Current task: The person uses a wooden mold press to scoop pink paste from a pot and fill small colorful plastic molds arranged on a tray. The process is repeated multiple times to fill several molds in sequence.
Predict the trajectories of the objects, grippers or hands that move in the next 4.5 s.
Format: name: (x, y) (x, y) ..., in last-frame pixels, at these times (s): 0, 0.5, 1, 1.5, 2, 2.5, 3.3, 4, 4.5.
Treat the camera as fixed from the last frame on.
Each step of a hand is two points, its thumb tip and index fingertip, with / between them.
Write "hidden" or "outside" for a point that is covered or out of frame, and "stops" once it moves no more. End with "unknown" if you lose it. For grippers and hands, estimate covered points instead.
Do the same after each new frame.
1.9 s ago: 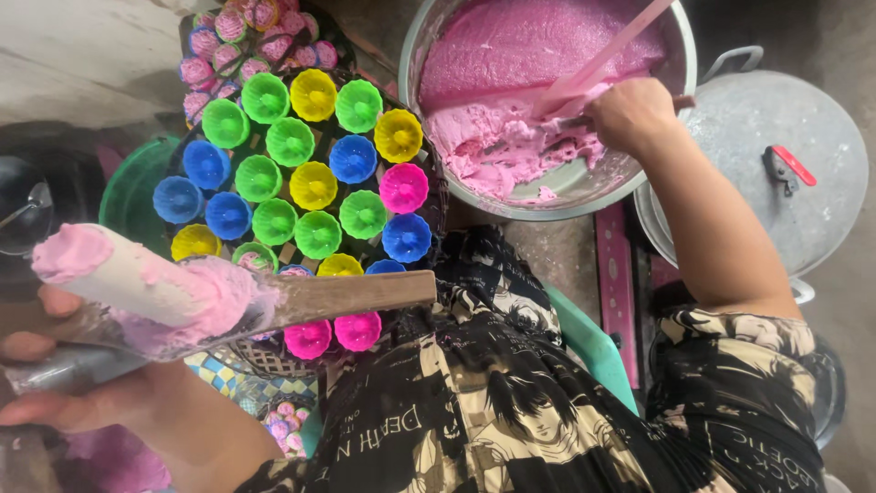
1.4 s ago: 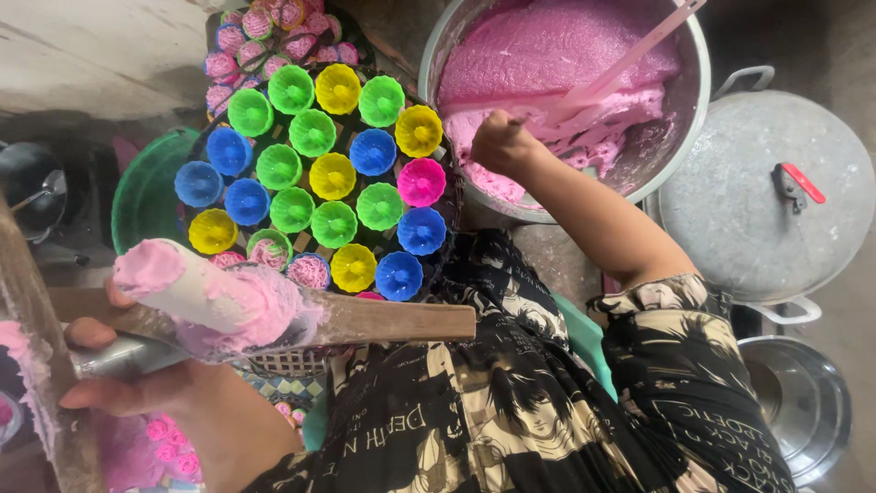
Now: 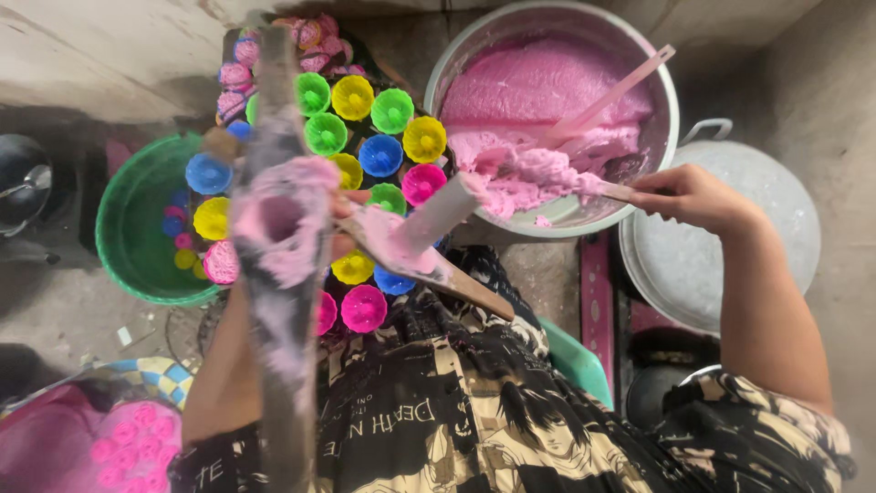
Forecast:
wooden press handle with metal barrel: (281, 240) (497, 190) (500, 162) (532, 170) (536, 142) (542, 133) (512, 87) (513, 90) (416, 80)
wooden press handle with white plunger: (408, 246) (468, 220) (486, 206) (498, 202) (503, 186) (514, 185) (552, 125) (496, 132) (482, 160)
wooden spatula: (609, 190) (652, 139) (655, 158) (658, 139) (743, 46) (630, 93) (641, 94) (604, 136) (625, 115)
left hand: (333, 234)/(337, 201) (485, 199)/(485, 170) (483, 170)/(481, 151) (514, 180)/(506, 155) (515, 154)/(505, 127) (527, 148)/(517, 121) (505, 89)/(500, 73) (506, 88)/(502, 72) (456, 108)/(461, 63)
right hand: (636, 205)/(629, 196) (667, 160)/(650, 129) (655, 179)/(656, 149) (640, 163)/(668, 138) (710, 85)/(732, 53) (610, 99)/(619, 97) (640, 122)/(662, 99) (604, 152)/(622, 136) (628, 143)/(638, 124)

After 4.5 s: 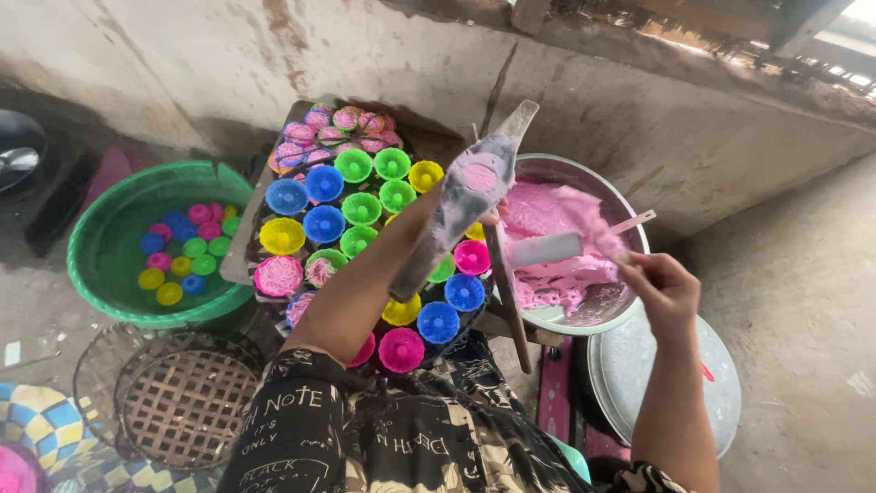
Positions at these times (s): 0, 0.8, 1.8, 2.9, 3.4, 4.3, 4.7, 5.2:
wooden press handle with metal barrel: (474, 185) (376, 283) (409, 236) (336, 256) (357, 259) (375, 216) (398, 223) (385, 222)
wooden press handle with white plunger: (509, 256) (474, 254) (453, 231) (361, 221) (378, 226) (406, 187) (416, 194) (397, 198)
wooden spatula: (616, 252) hidden hidden (516, 349) stops
left hand: (501, 213)/(510, 183) (400, 296)/(403, 247) (398, 258)/(392, 240) (164, 154)/(206, 144) (198, 158)/(237, 154) (244, 89)/(284, 107) (247, 112)/(288, 101) (229, 117)/(272, 107)
right hand: (622, 270)/(629, 260) (516, 253)/(452, 242) (448, 300)/(460, 198) (443, 253)/(422, 258) (458, 266)/(447, 268) (474, 219)/(445, 240) (492, 206)/(482, 234) (474, 211)/(484, 246)

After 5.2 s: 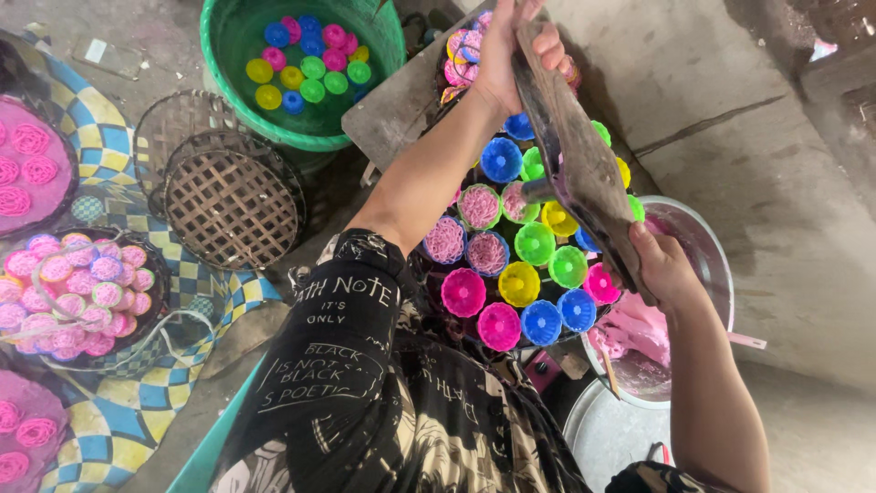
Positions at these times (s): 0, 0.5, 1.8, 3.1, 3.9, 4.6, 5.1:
wooden press handle with metal barrel: (556, 181) (542, 187) (629, 355) (670, 205) (687, 229) (635, 222) (605, 279)
wooden press handle with white plunger: (586, 167) (574, 174) (783, 374) (717, 300) (726, 319) (692, 310) (609, 337)
wooden spatula: (609, 371) (609, 371) hidden (589, 342) (574, 346) (563, 346) (693, 396)
left hand: outside outside/(539, 13) (590, 324)/(598, 315) (678, 257)/(677, 208) (683, 280)/(694, 250) (646, 268)/(673, 248) (598, 307)/(619, 283)
right hand: (636, 223)/(611, 256) (615, 234)/(597, 255) (707, 361)/(730, 358) (602, 362)/(603, 349) (583, 340)/(581, 335) (576, 352)/(571, 336) (731, 442)/(705, 416)

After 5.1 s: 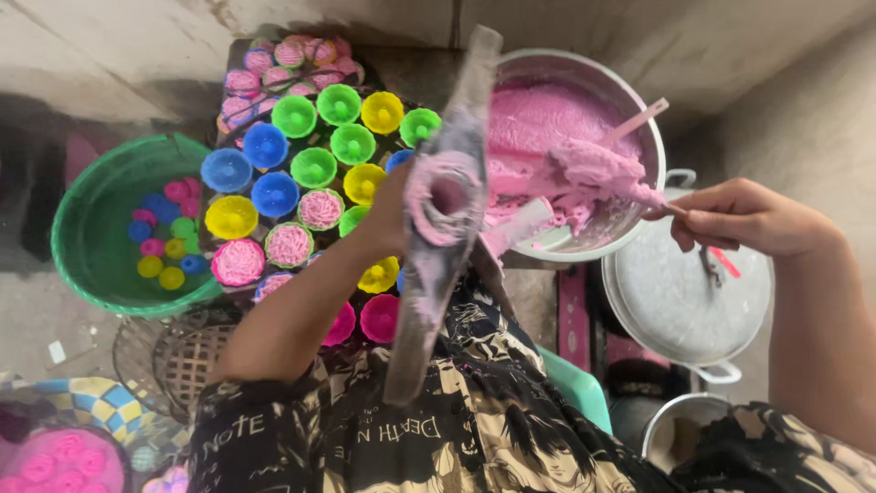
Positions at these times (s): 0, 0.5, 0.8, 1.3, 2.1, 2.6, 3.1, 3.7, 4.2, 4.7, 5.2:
wooden press handle with metal barrel: (445, 203) (503, 216) (492, 190) (513, 200) (476, 160) (497, 192) (502, 178) (453, 145) (424, 146) (303, 173) (348, 223)
wooden press handle with white plunger: (493, 244) (476, 267) (512, 242) (481, 262) (503, 236) (478, 254) (484, 249) (491, 243) (467, 233) (473, 265) (460, 189)
wooden spatula: (654, 201) (594, 172) (606, 195) (600, 200) (629, 165) (589, 187) (534, 175) (556, 218) (577, 208) (585, 261) (585, 261)
left hand: (462, 229)/(459, 195) (490, 215)/(494, 193) (474, 191)/(474, 174) (489, 204)/(497, 185) (472, 170)/(467, 155) (481, 196)/(479, 181) (492, 184)/(491, 153) (449, 153)/(444, 142) (432, 163)/(431, 145) (379, 215)/(370, 176) (365, 237)/(352, 199)
right hand: (689, 225)/(657, 220) (608, 190)/(598, 148) (628, 212)/(622, 186) (566, 205)/(563, 193) (619, 182)/(634, 149) (535, 198)/(541, 192) (548, 202)/(551, 180) (546, 230)/(558, 209) (580, 224)/(587, 204) (543, 242)/(448, 256) (442, 253)/(486, 113)

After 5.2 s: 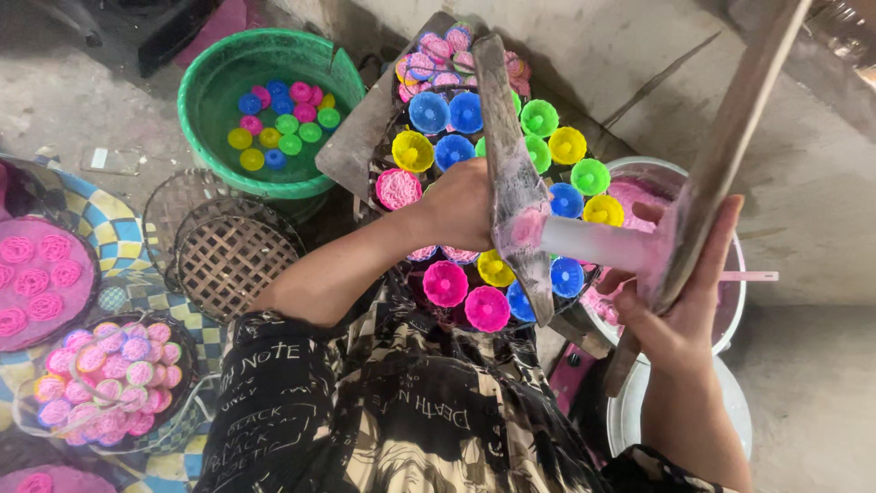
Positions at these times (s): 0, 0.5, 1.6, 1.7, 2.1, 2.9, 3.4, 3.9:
wooden press handle with metal barrel: (517, 219) (519, 236) (573, 232) (566, 225) (551, 227) (546, 228) (588, 247) (547, 276)
wooden press handle with white plunger: (668, 253) (590, 254) (658, 216) (642, 209) (613, 214) (592, 222) (653, 244) (594, 268)
left hand: (523, 239)/(536, 202) (505, 250)/(508, 230) (571, 39)/(628, 31) (538, 36)/(602, 33) (509, 52)/(559, 53) (499, 52)/(541, 65) (556, 38)/(625, 69) (483, 101)/(536, 93)
right hand: (615, 294)/(733, 208) (540, 300)/(623, 224) (700, 309)/(592, 283) (685, 293)/(589, 278) (659, 303)/(590, 273) (620, 303)/(592, 274) (716, 318)/(613, 305) (652, 322)/(602, 337)

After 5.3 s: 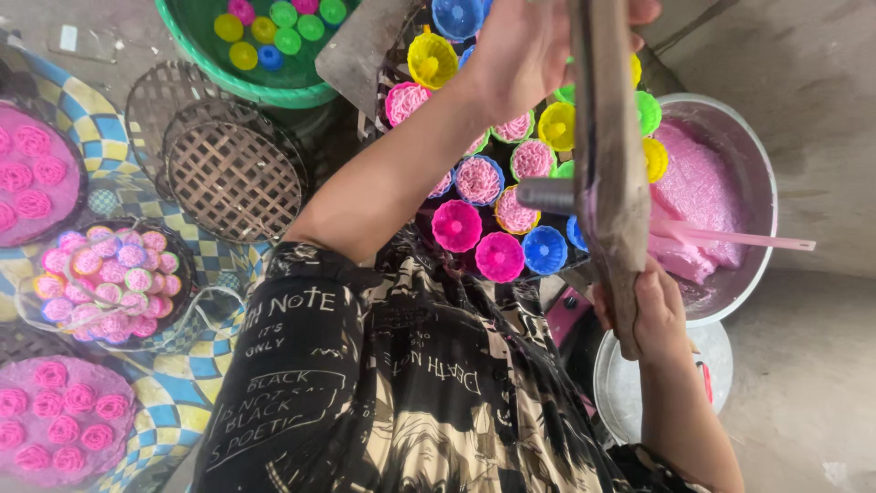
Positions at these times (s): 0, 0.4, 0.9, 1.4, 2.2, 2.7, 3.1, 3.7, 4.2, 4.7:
wooden press handle with metal barrel: (578, 196) (667, 181) (628, 244) (508, 108) outside (596, 34) (642, 56) (574, 113) (629, 200) (704, 224)
wooden press handle with white plunger: (616, 192) (727, 163) (734, 311) (742, 203) (633, 142) (641, 169) (669, 193) (655, 239) (618, 273) (615, 258)
wooden spatula: (677, 320) (677, 320) (677, 320) (684, 320) (690, 320) (714, 282) (673, 285) (645, 286) (796, 282) outside
left hand: (573, 4)/(612, 30) (656, 171)/(652, 145) (575, 237)/(586, 231) (568, 129)/(598, 84) (584, 47)/outside (604, 93)/(598, 49) (640, 128)/(633, 82) (593, 186)/(593, 138) (616, 232)/(647, 174) (685, 228)/(684, 205)
right hand: (656, 270)/(613, 260) (773, 141)/(793, 109) (758, 287)/(830, 250) (797, 295)/(827, 258) (689, 302)/(680, 310) (711, 275)/(699, 274) (666, 275)/(658, 269) (627, 275)/(626, 280) (837, 298)/(786, 305) (860, 277)/(871, 246)

